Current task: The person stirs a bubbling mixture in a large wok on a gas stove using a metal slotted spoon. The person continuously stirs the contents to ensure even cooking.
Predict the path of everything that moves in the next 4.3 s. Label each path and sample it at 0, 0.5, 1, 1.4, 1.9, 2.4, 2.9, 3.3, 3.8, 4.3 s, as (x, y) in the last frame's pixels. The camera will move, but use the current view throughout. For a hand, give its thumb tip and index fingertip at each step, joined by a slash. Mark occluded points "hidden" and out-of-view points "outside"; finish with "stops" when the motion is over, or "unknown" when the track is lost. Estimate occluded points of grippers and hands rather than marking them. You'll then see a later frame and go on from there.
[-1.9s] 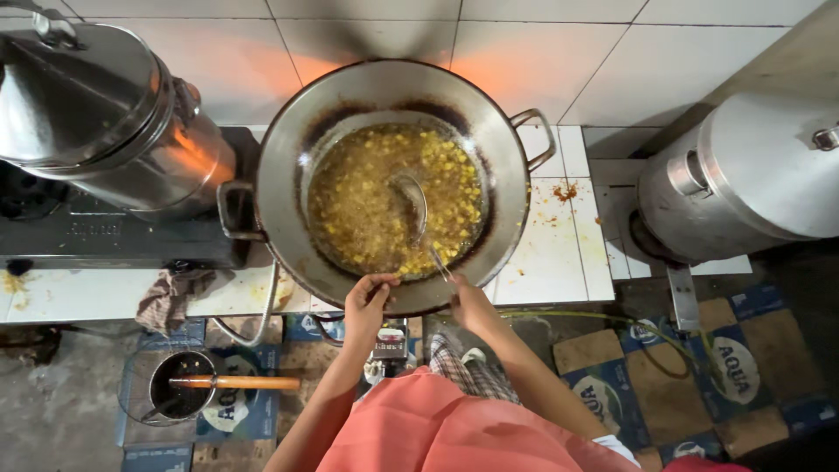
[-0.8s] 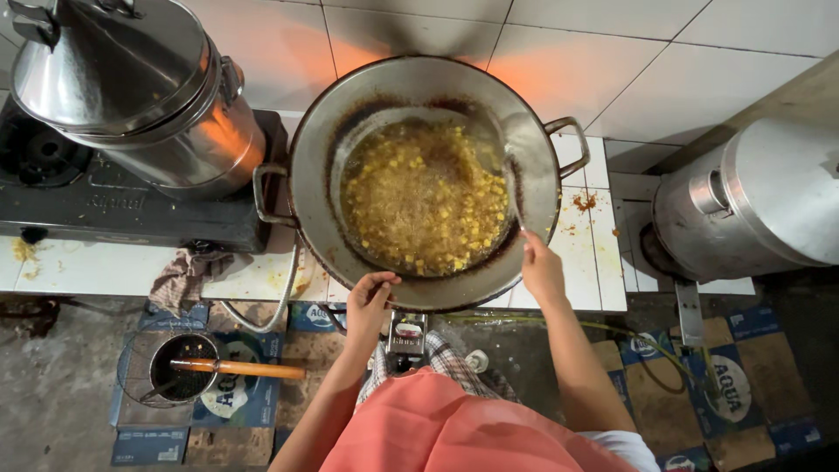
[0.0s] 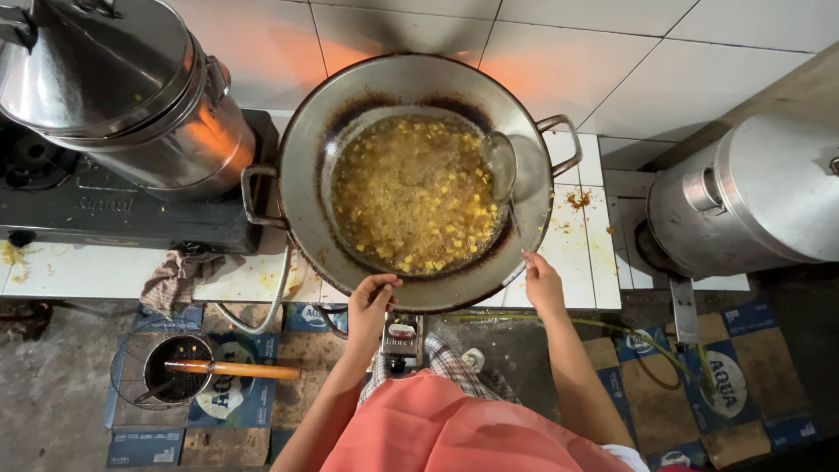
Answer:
metal slotted spoon: (507, 194) (494, 210) (483, 198) (498, 178) (493, 183) (474, 192) (469, 215) (464, 193) (451, 206) (509, 201)
right hand: (530, 262)/(525, 252) (520, 267)/(509, 264) (508, 264)/(503, 253) (517, 254)/(514, 239) (507, 246)/(506, 237) (509, 273)/(503, 262) (498, 282)/(493, 275) (500, 281)/(497, 268) (496, 286)/(493, 275) (526, 266)/(524, 255)

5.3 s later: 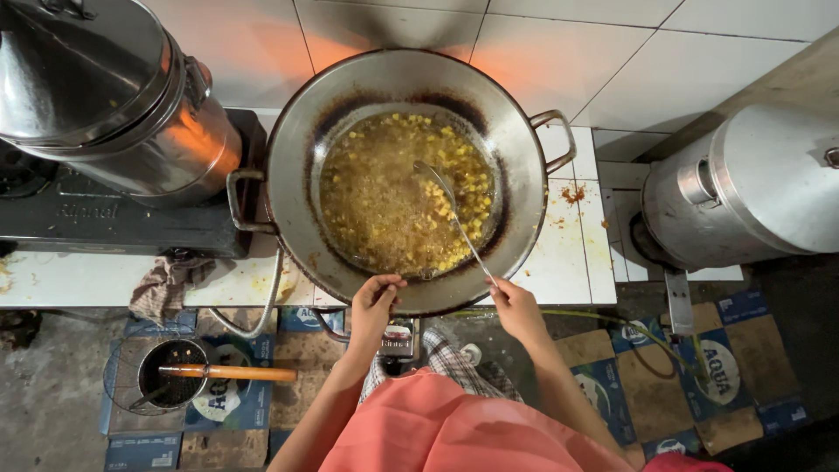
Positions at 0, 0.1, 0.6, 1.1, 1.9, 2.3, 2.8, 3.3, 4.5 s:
metal slotted spoon: (454, 210) (453, 206) (483, 233) (447, 222) (439, 171) (480, 154) (485, 173) (453, 184) (489, 205)
left hand: (393, 287)/(398, 280) (393, 287)/(398, 280) (388, 288)/(394, 280) (385, 291)/(390, 284) (371, 291)/(376, 284) (370, 293)/(375, 286) (372, 294)/(377, 288) (378, 292)/(383, 285) (382, 290)/(387, 284)
right hand: (493, 289)/(489, 280) (498, 285)/(494, 276) (562, 295)/(554, 285) (500, 282)/(498, 276) (471, 225)/(469, 220) (509, 224)/(506, 216) (507, 237)/(503, 230) (496, 254)/(492, 246) (514, 268)/(507, 262)

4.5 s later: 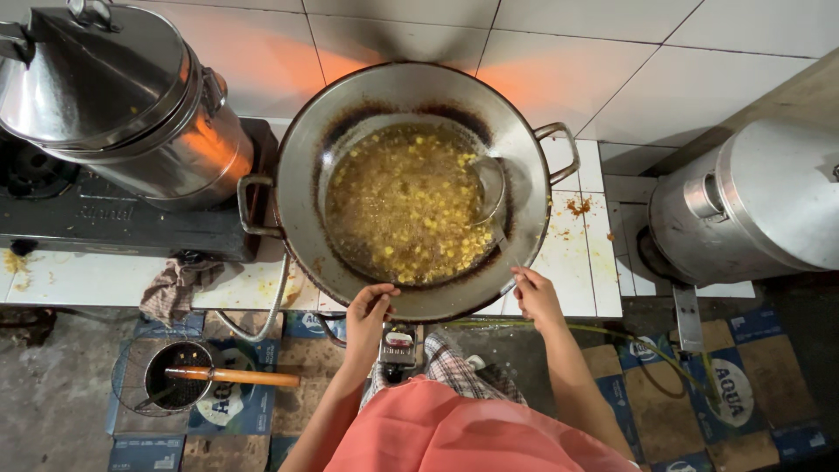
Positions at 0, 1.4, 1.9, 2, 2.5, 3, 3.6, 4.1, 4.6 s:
metal slotted spoon: (494, 215) (464, 204) (424, 220) (435, 217) (478, 198) (416, 221) (459, 210) (495, 207) (479, 213)
right hand: (519, 278)/(512, 271) (500, 275)/(498, 264) (478, 292)/(474, 282) (484, 287)/(480, 277) (508, 272)/(506, 262) (471, 298)/(468, 289) (500, 288)/(498, 279) (517, 276)/(517, 266) (505, 288)/(504, 282)

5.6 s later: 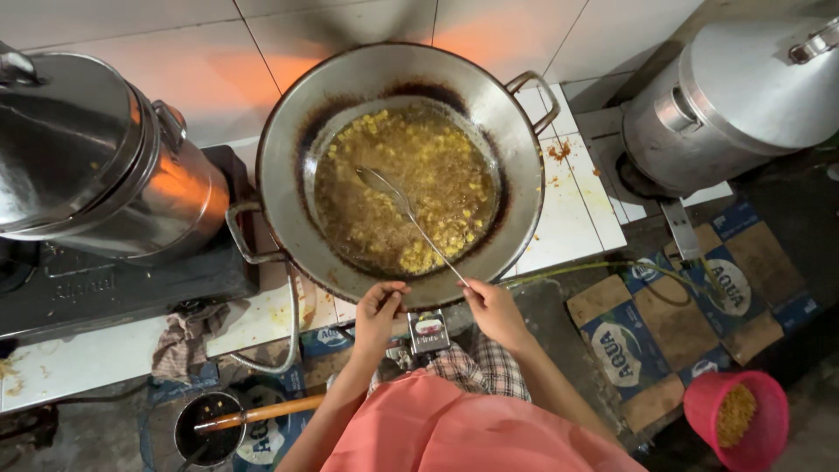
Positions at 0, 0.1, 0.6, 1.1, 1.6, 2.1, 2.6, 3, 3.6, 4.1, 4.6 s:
metal slotted spoon: (408, 212) (411, 214) (459, 200) (403, 219) (405, 220) (436, 193) (426, 198) (456, 217) (479, 232) (456, 193) (418, 204)
left hand: (396, 295)/(401, 288) (395, 296)/(400, 290) (385, 302)/(389, 295) (384, 300)/(388, 293) (380, 303)/(384, 296) (373, 306)/(377, 297) (375, 311)/(380, 304) (392, 308)/(397, 301) (405, 306)/(410, 301) (382, 318)/(386, 311) (382, 318)/(386, 310)
right hand: (466, 292)/(462, 285) (473, 289)/(467, 282) (498, 274)/(495, 267) (473, 291)/(466, 282) (471, 286)/(466, 276) (489, 256)/(483, 250) (475, 260)/(471, 253) (520, 270)/(515, 264) (546, 288)/(542, 285) (508, 255)/(504, 248) (476, 271)/(470, 264)

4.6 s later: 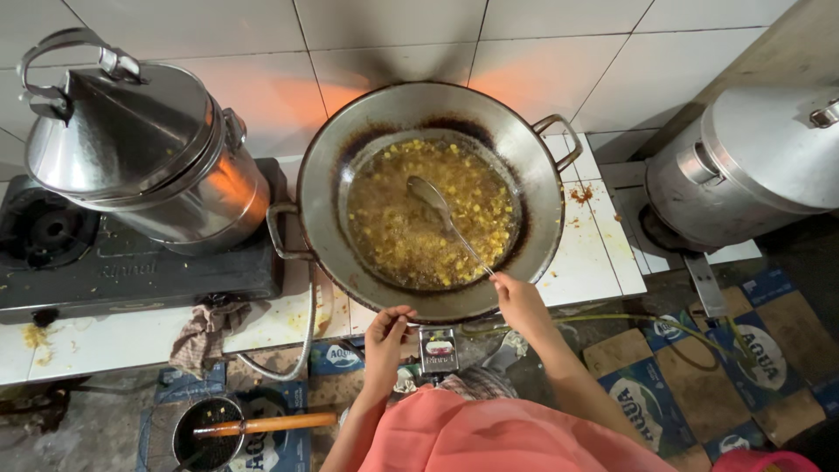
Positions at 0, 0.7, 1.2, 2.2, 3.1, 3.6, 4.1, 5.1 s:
metal slotted spoon: (447, 216) (450, 243) (462, 217) (510, 211) (487, 214) (464, 236) (506, 242) (526, 215)
left hand: (403, 318)/(408, 311) (409, 318)/(415, 311) (408, 321)/(413, 314) (412, 324)/(418, 319) (429, 323)/(435, 317) (445, 334)/(452, 329) (460, 361)/(467, 355) (442, 322)/(448, 316)
right hand: (497, 283)/(491, 277) (502, 290)/(486, 289) (503, 281)/(496, 274) (532, 278)/(529, 271) (539, 282)/(535, 274) (517, 314)/(513, 302) (553, 310)/(550, 301) (559, 281)/(554, 274)

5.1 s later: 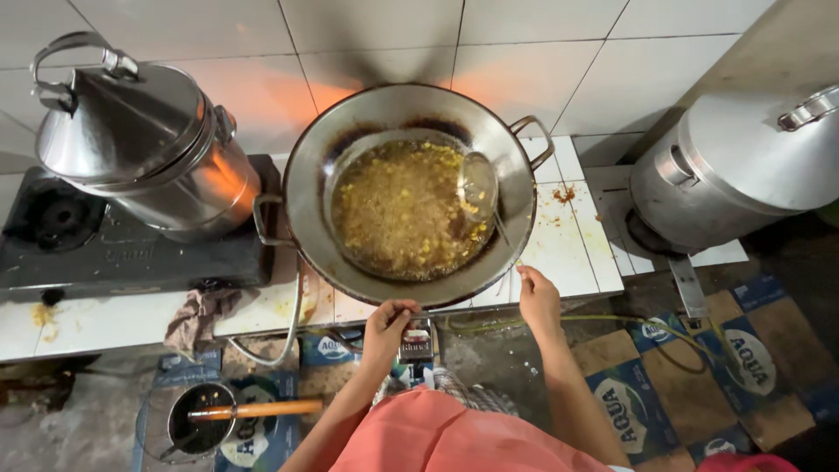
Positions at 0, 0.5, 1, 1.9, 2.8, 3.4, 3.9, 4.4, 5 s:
metal slotted spoon: (492, 210) (498, 182) (479, 218) (479, 210) (436, 224) (416, 206) (431, 241) (412, 208) (410, 211)
left hand: (406, 311)/(413, 306) (393, 305)/(398, 298) (395, 308)/(401, 304) (416, 310)/(422, 306) (408, 318)/(416, 313) (403, 322)/(409, 317) (397, 327)/(404, 321) (382, 352)/(387, 344) (385, 342)/(391, 335)
right hand: (524, 273)/(520, 267) (516, 243)/(515, 236) (502, 267)/(492, 268) (510, 280)/(508, 269) (472, 282)/(470, 259) (463, 265)/(463, 250) (465, 301)/(471, 293) (435, 260)/(441, 258) (438, 266)/(443, 264)

